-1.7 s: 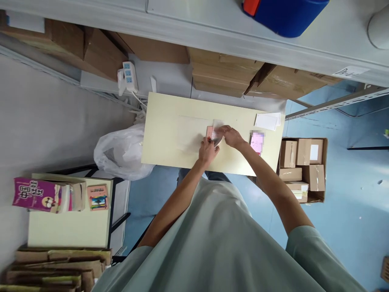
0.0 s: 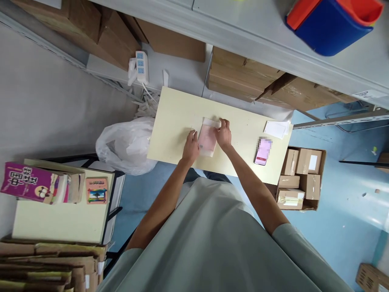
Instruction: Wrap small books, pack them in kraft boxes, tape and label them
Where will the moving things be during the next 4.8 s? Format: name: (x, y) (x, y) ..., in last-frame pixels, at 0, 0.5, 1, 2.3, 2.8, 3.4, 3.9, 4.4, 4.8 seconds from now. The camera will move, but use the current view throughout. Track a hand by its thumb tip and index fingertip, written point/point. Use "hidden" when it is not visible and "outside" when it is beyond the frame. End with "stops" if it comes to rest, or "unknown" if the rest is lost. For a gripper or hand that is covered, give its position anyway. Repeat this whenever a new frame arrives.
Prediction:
small pink book in clear plastic wrap: (208, 137) (213, 138) (213, 137) (198, 135) (197, 137) (180, 116) (173, 109) stops
left hand: (198, 144)/(199, 132) (204, 143)/(207, 132) (203, 142)/(207, 132) (186, 144)/(189, 140) (190, 153)/(191, 147) (168, 132)/(172, 124) (162, 137)/(165, 128) (157, 168)/(157, 161) (111, 220)/(112, 210)
right hand: (216, 128)/(218, 119) (219, 143)/(221, 140) (219, 143)/(219, 138) (191, 145)/(192, 142) (209, 149)/(206, 144) (190, 133)/(188, 126) (182, 131)/(182, 124) (189, 149)/(188, 144) (162, 168)/(160, 164)

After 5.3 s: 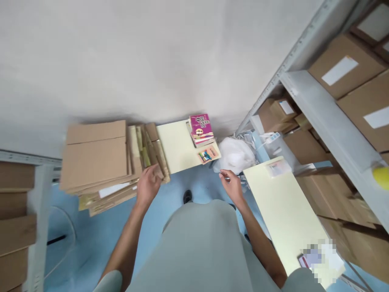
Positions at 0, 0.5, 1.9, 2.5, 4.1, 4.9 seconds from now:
narrow kraft cardboard box: (95, 154) (98, 154) (252, 185) (299, 213) (298, 209) (309, 222)
left hand: (160, 175)/(160, 165) (122, 179)/(115, 156) (232, 164)/(231, 157) (302, 200)/(300, 193) (314, 198)/(302, 188) (326, 217)/(316, 210)
right hand: (221, 175)/(218, 171) (176, 176)/(173, 174) (286, 222)/(287, 211) (324, 247)/(317, 242) unknown

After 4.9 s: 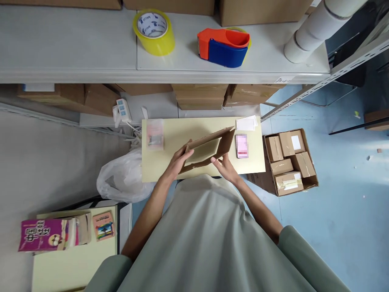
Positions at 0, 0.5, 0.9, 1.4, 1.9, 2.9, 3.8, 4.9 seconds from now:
narrow kraft cardboard box: (205, 151) (205, 152) (205, 151) (205, 146) (197, 152) (187, 149) (191, 146) (200, 144)
right hand: (212, 158)/(217, 145) (216, 166)/(228, 132) (217, 162)/(231, 130) (217, 157)/(237, 122) (217, 164)/(229, 128) (199, 166)/(212, 139) (218, 148)/(217, 142) (216, 144)/(224, 144)

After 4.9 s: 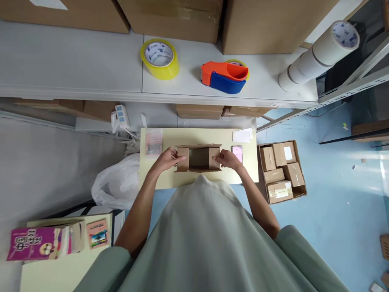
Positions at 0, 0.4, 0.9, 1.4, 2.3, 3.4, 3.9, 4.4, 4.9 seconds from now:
left hand: (187, 158)/(176, 155) (184, 159)/(177, 151) (191, 176)/(187, 157) (189, 169)/(186, 162) (187, 159)/(188, 157) (182, 158)/(185, 157) stops
right hand: (213, 158)/(221, 159) (214, 158)/(220, 158) (211, 174)/(211, 156) (209, 170)/(211, 160) (212, 159)/(210, 160) stops

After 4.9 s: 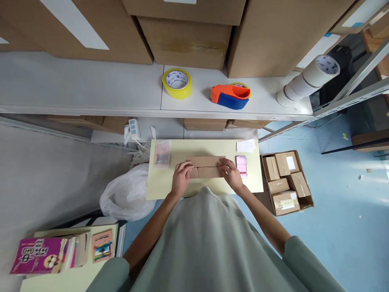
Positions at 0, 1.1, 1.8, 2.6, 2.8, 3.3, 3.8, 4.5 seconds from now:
narrow kraft cardboard box: (205, 167) (204, 165) (204, 165) (204, 165) (204, 165) (204, 165) (192, 167) (190, 169)
orange and blue tape dispenser: (231, 96) (228, 96) (211, 149) (198, 175) (199, 179) (195, 170) stops
left hand: (190, 168)/(195, 168) (197, 122)/(204, 120) (167, 162)/(171, 150) (166, 170)/(171, 172) (172, 173)/(178, 175) (172, 168)/(179, 170) (180, 163)/(184, 169) (190, 180)/(179, 159)
right hand: (220, 168)/(217, 169) (226, 104)/(232, 91) (206, 162)/(211, 148) (193, 184)/(205, 169) (193, 185)/(209, 179) (186, 172)/(207, 174) stops

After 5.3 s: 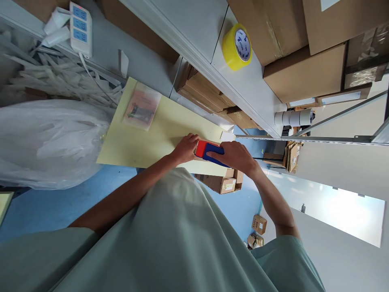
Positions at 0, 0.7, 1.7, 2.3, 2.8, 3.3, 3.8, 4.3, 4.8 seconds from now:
narrow kraft cardboard box: (201, 150) (208, 151) (213, 152) (212, 150) (210, 150) (211, 151) (212, 151) (211, 152) (200, 148)
orange and blue tape dispenser: (211, 152) (225, 157) (219, 154) (212, 152) (219, 155) (240, 161) (228, 159) (225, 161) (220, 157)
left hand: (200, 155)/(202, 150) (200, 153)/(203, 146) (201, 152)/(197, 152) (196, 143)/(191, 145) (197, 142)/(191, 144) (196, 143)/(190, 144) (197, 144)/(190, 145) (193, 148)/(188, 145) (178, 146)/(174, 137)
right hand: (207, 153)/(221, 156) (220, 156)/(230, 160) (218, 154)/(219, 153) (211, 151)/(212, 150) (218, 155)/(219, 153) (237, 160)/(242, 166) (227, 158)/(229, 159) (222, 163)/(220, 162) (216, 157)/(217, 158)

